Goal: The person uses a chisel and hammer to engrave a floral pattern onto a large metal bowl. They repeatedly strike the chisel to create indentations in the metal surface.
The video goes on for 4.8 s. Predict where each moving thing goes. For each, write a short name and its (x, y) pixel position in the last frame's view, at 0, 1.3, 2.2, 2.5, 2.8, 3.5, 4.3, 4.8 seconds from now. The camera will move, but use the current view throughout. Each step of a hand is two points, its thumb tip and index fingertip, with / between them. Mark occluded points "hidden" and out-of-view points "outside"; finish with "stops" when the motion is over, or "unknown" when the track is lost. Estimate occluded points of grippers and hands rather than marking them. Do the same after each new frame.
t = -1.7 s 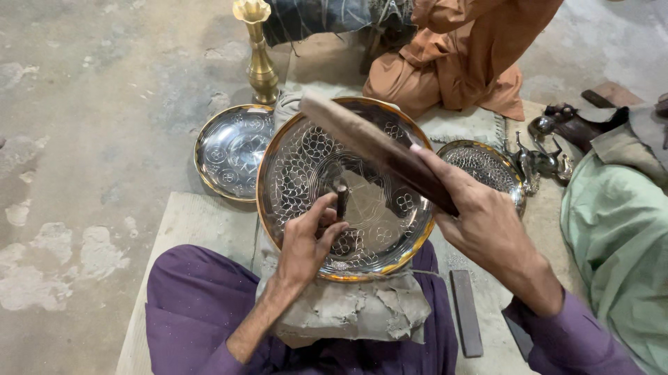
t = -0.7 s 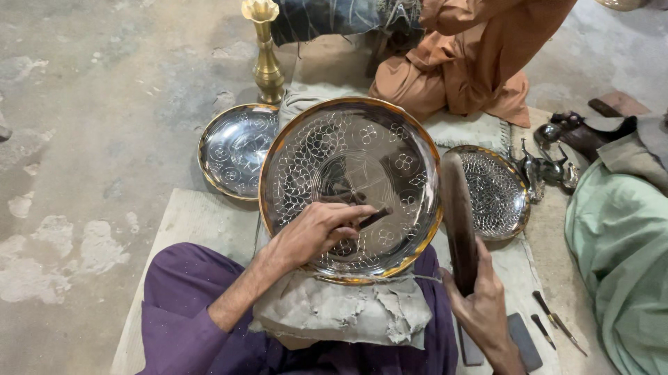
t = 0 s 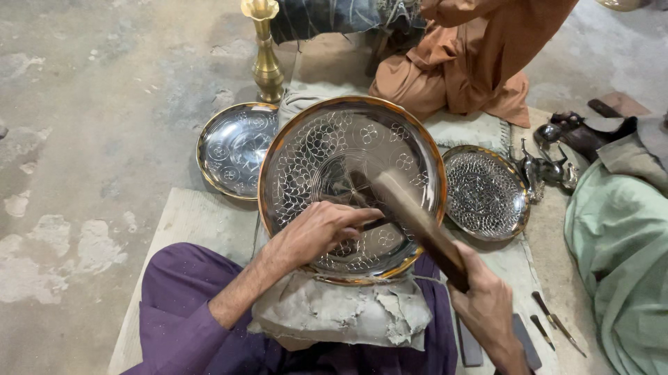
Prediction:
wooden striking stick (mallet): (423, 231) (469, 216) (416, 215) (417, 210) (456, 194) (410, 169) (384, 177) (426, 195)
small dark metal chisel: (371, 224) (362, 206) (370, 219) (371, 219) (366, 214) (353, 204) (342, 206) (362, 215)
left hand: (360, 239)/(383, 211) (350, 225)/(363, 193) (357, 232)/(380, 205) (344, 231)/(376, 205) (352, 230)/(369, 199) (347, 224)/(351, 194) (343, 224)/(340, 197) (354, 234)/(363, 200)
right hand: (453, 280)/(454, 244) (457, 277)/(486, 234) (446, 267)/(448, 223) (452, 268)/(453, 221) (454, 248)/(475, 209) (443, 226)/(437, 165) (429, 225)/(408, 158) (445, 255)/(450, 202)

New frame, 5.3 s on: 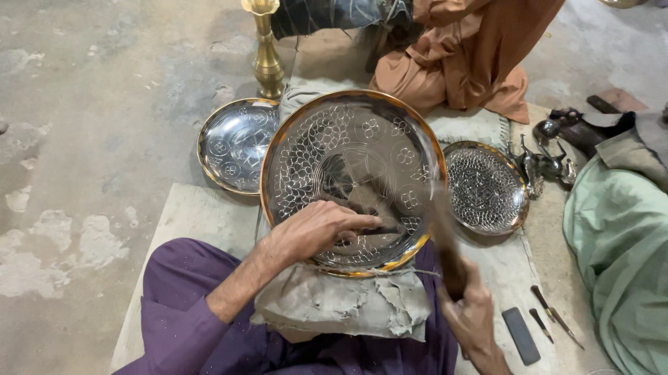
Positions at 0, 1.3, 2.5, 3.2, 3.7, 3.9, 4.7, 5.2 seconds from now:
wooden striking stick (mallet): (449, 248) (475, 218) (435, 221) (468, 184) (421, 158) (417, 175) (393, 170) (422, 188)
small dark metal chisel: (376, 229) (372, 213) (372, 215) (365, 210) (345, 199) (338, 199) (318, 202) (342, 201)
left hand: (350, 237)/(378, 219) (354, 228)/(376, 199) (352, 231)/(373, 203) (351, 224)/(363, 195) (342, 220)/(341, 190) (338, 217)/(334, 189) (334, 218)/(321, 194) (341, 220)/(341, 191)
right hand: (441, 283)/(457, 258) (454, 263)/(483, 224) (457, 270)/(460, 223) (450, 237)/(472, 194) (457, 202)/(455, 147) (445, 198)/(417, 151) (428, 179)/(394, 149) (446, 206)/(435, 174)

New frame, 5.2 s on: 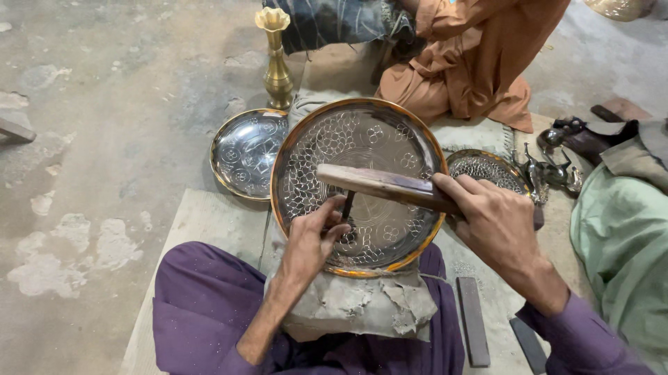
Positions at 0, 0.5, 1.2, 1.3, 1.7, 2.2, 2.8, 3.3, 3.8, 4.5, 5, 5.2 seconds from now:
wooden striking stick (mallet): (426, 194) (424, 229) (475, 231) (480, 221) (458, 217) (460, 204) (412, 202) (398, 182) (348, 160) (361, 185) (387, 190) (402, 203)
small dark metal chisel: (348, 206) (369, 225) (345, 198) (348, 201) (364, 211) (363, 216) (356, 211) (342, 207) (319, 218) (318, 221) (343, 214) (354, 216)
left hand: (347, 224)/(346, 196) (343, 241)/(373, 213) (342, 222)/(344, 185) (343, 224)/(347, 190) (351, 230)/(367, 198) (352, 233)/(364, 201) (349, 230)/(355, 203) (338, 224)/(337, 194) (335, 227)/(318, 213) (335, 230)/(317, 214) (346, 231)/(341, 203) (347, 237)/(350, 207)
right hand: (450, 211)/(438, 180) (456, 253)/(457, 235) (463, 273)/(477, 248) (468, 276)/(493, 239) (465, 262)/(482, 224) (462, 247)/(477, 204) (451, 232)/(430, 186) (435, 203)/(402, 162) (400, 188)/(367, 135) (380, 187)/(341, 164) (431, 209)/(402, 167) (450, 233)/(429, 192)

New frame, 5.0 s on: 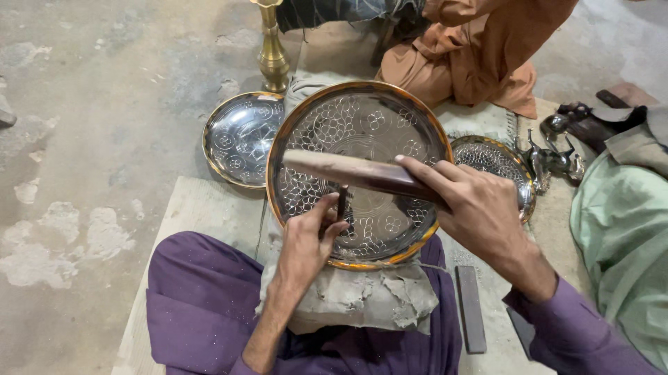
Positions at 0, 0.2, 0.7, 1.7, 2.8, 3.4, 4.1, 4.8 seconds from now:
wooden striking stick (mallet): (388, 179) (403, 192) (420, 227) (441, 214) (414, 188) (441, 206) (432, 255) (417, 184)
small dark metal chisel: (341, 203) (353, 205) (372, 222) (344, 198) (335, 204) (377, 223) (377, 237) (326, 209)
left hand: (345, 221)/(340, 192) (346, 226)/(349, 196) (349, 237)/(372, 210) (339, 224)/(341, 191) (337, 226)/(330, 195) (356, 237)/(380, 213) (352, 247)/(381, 228) (338, 227)/(324, 200)
right hand: (433, 199)/(404, 156) (451, 223)/(431, 181) (454, 269)/(454, 237) (459, 255)/(467, 215) (440, 205)/(403, 163) (460, 249)/(464, 214) (451, 293)/(450, 268) (455, 215)/(447, 170)

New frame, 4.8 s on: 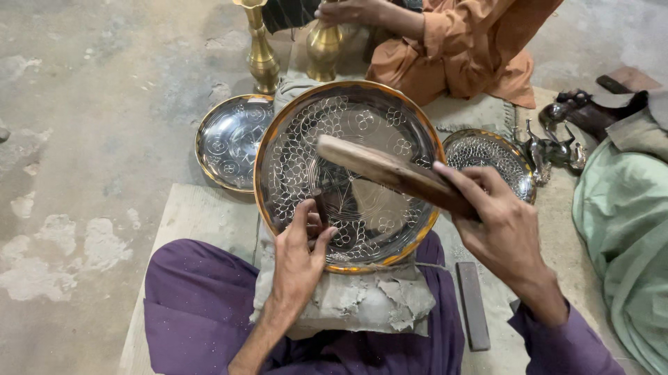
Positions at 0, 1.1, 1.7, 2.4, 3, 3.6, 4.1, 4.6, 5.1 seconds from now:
wooden striking stick (mallet): (412, 182) (413, 188) (455, 224) (440, 214) (377, 174) (420, 192) (446, 260) (491, 257) (444, 240)
small dark metal chisel: (322, 210) (340, 209) (369, 231) (322, 209) (321, 216) (357, 217) (375, 237) (374, 237) (336, 211)
left hand: (335, 229)/(320, 201) (341, 232)/(336, 202) (343, 247)/(374, 216) (329, 230)/(318, 198) (332, 234)/(318, 205) (349, 239)/(359, 207) (353, 252)/(382, 229) (352, 250)/(379, 228) (341, 233)/(333, 201)
right hand: (452, 211)/(443, 166) (451, 203)/(425, 162) (459, 273)/(468, 231) (460, 256)/(464, 212) (429, 201)/(384, 148) (460, 235)/(460, 197) (454, 302)/(456, 268) (451, 288)/(461, 273) (465, 282)/(469, 245)

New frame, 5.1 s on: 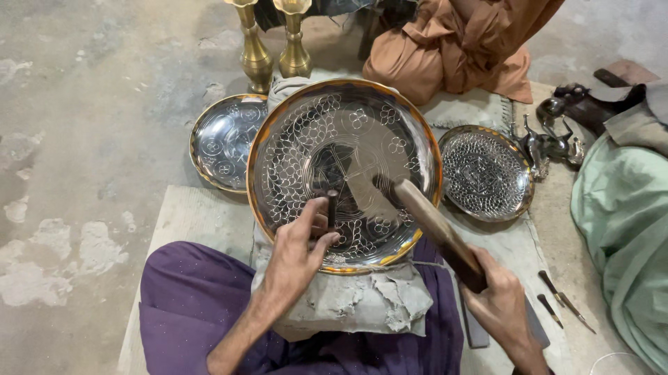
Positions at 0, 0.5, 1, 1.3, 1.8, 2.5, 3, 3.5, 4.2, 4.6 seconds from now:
wooden striking stick (mallet): (443, 237) (379, 144) (373, 153) (408, 148) (416, 201) (438, 260) (454, 268) (449, 272) (495, 214) (449, 217)
small dark metal chisel: (332, 210) (318, 218) (325, 213) (343, 214) (346, 217) (368, 233) (377, 238) (381, 250) (363, 223) (347, 216)
left hand: (337, 232)/(329, 201) (330, 233)/(317, 205) (335, 236)/(322, 204) (341, 239)/(337, 204) (341, 241)/(343, 205) (348, 254)/(377, 224) (358, 253)/(385, 229) (360, 255)/(386, 239) (339, 246)/(362, 208) (343, 239)/(342, 204)
right hand: (463, 279)/(467, 243) (433, 198)/(410, 137) (424, 193)/(400, 134) (438, 209)/(433, 152) (463, 230)/(439, 178) (457, 299)/(464, 261) (463, 306)/(474, 267) (452, 298)/(463, 266) (461, 260)/(479, 223) (472, 239)/(442, 189)

